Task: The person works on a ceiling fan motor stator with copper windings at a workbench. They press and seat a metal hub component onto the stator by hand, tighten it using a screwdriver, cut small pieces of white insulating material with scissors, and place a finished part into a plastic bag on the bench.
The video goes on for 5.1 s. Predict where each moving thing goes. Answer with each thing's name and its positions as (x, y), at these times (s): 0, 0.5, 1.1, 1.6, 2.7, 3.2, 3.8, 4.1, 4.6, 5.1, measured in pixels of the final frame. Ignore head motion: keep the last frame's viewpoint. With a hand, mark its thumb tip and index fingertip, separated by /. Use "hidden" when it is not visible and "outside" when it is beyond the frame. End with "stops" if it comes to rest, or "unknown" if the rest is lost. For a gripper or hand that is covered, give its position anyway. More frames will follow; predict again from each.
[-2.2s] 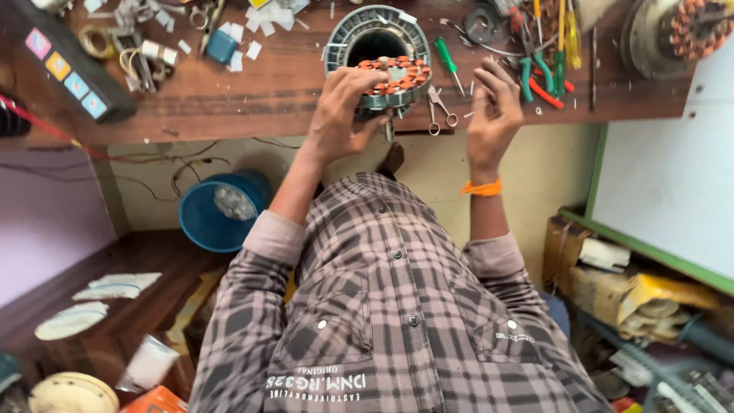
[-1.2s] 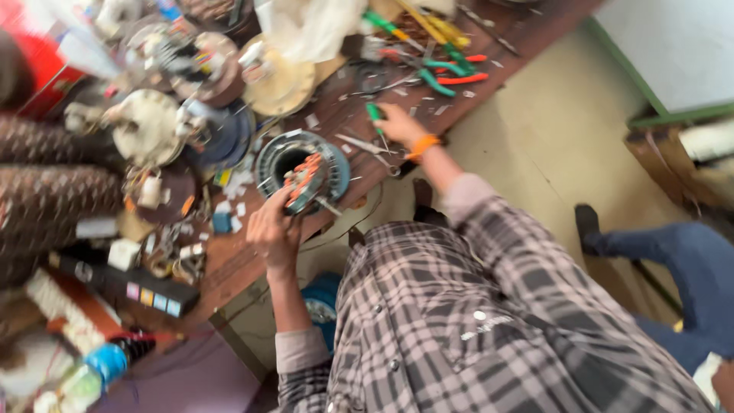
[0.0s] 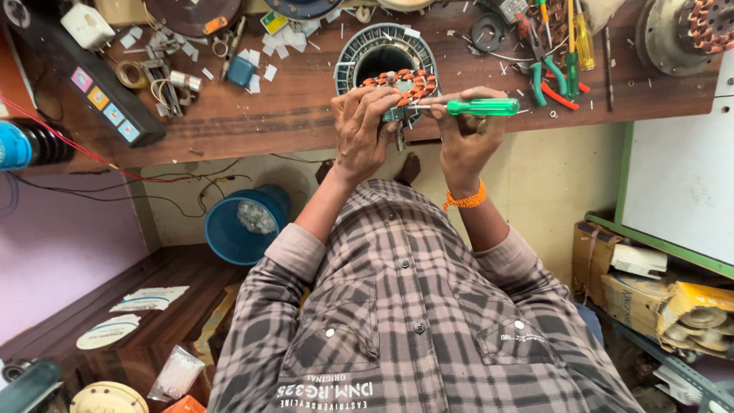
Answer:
copper-wound stator with shaft: (399, 92) (395, 91) (393, 93) (399, 94) (402, 93) (403, 91) (400, 75) (394, 71) (398, 68) (402, 69)
green-handled screwdriver: (470, 108) (452, 102) (441, 87) (477, 120) (465, 115) (442, 142) (493, 83) (460, 55) (476, 72) (481, 67)
left hand: (396, 121)/(395, 95) (396, 122)/(409, 89) (401, 119)/(410, 89) (396, 122)/(408, 87) (412, 120)/(411, 90) (414, 115)/(417, 86) (398, 89)/(399, 59) (402, 86)/(401, 52) (411, 81)/(412, 49) (408, 85)/(413, 47)
right hand: (434, 104)/(464, 94) (422, 98)/(444, 88) (417, 94)/(432, 81) (442, 110)/(464, 101) (431, 111)/(450, 103) (418, 127)/(429, 122) (448, 80)/(467, 70) (420, 60)/(432, 50) (434, 63)/(448, 58) (443, 63)/(457, 58)

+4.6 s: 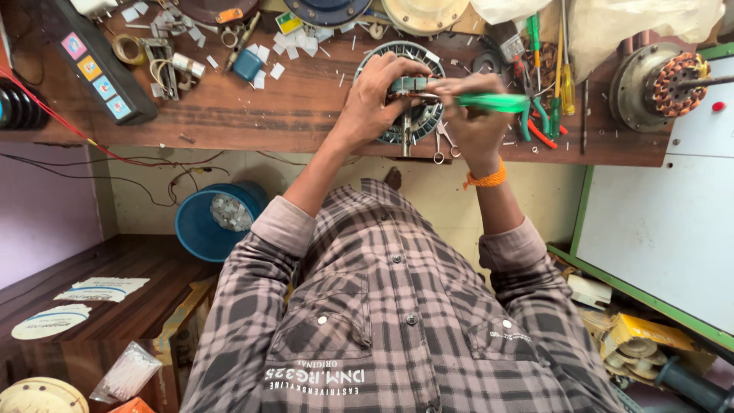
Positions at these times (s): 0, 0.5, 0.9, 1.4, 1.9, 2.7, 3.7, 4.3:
copper-wound stator with shaft: (408, 87) (413, 88) (413, 90) (418, 100) (403, 102) stops
green-handled screwdriver: (479, 102) (483, 98) (473, 120) (467, 99) stops
cream plastic bag: (600, 30) (600, 30) (600, 30) (600, 30) (600, 30) (600, 30) outside (628, 5)
left hand: (417, 101)/(423, 71) (413, 104)/(424, 70) (408, 104)/(429, 74) (402, 124)/(414, 91) (282, 140)/(284, 143) (335, 199)/(331, 192) (341, 189)/(337, 184) (334, 205)/(330, 201)
right hand: (442, 88)/(456, 85) (449, 88)/(462, 86) (446, 102)/(456, 100) (459, 117)/(473, 104) (489, 140)/(490, 136) unknown

